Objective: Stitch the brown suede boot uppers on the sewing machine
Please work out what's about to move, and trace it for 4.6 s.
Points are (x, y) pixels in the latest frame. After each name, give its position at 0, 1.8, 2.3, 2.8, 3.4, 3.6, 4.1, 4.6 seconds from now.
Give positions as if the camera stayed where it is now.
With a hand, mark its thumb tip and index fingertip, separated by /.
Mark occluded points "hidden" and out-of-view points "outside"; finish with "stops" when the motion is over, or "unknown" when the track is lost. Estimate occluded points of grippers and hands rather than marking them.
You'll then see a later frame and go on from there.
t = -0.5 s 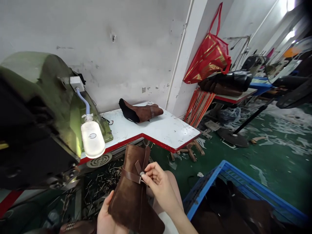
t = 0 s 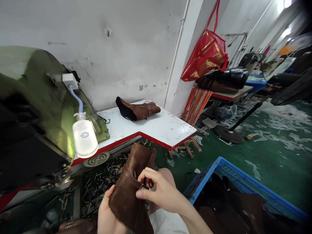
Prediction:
brown suede boot upper with strap: (131, 190) hidden hidden (142, 101) stops
brown suede boot upper with strap: hidden (240, 223) (240, 223) (242, 228) (138, 201) (118, 204) (109, 189) (102, 193)
right hand: (137, 197)/(139, 189) outside unknown

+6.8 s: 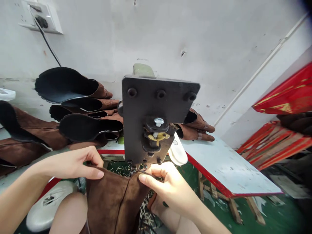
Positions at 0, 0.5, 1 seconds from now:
brown suede boot upper with strap: (116, 203) (142, 200) (126, 202)
left hand: (99, 174)/(97, 173) (135, 173)/(112, 190) (109, 182)/(90, 210)
right hand: (139, 175)/(148, 191) (155, 178)/(158, 172) (149, 178)/(152, 182)

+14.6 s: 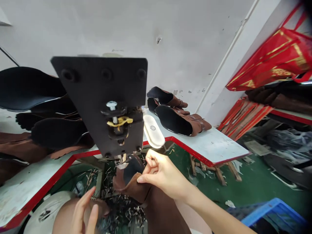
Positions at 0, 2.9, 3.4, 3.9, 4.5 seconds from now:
brown suede boot upper with strap: (149, 198) (162, 208) (170, 189) (179, 199) (193, 201)
right hand: (137, 179)/(152, 165) (182, 164)/(179, 159) (182, 184)/(181, 182) (182, 193)/(186, 196) (200, 204)/(198, 202)

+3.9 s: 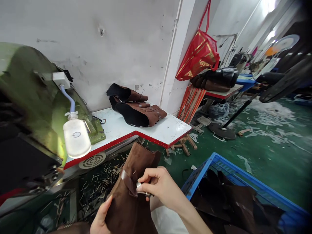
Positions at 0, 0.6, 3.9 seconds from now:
brown suede boot upper with strap: (131, 194) (141, 190) (131, 101)
right hand: (136, 186)/(141, 186) (148, 190)/(147, 188) (153, 192)/(156, 195)

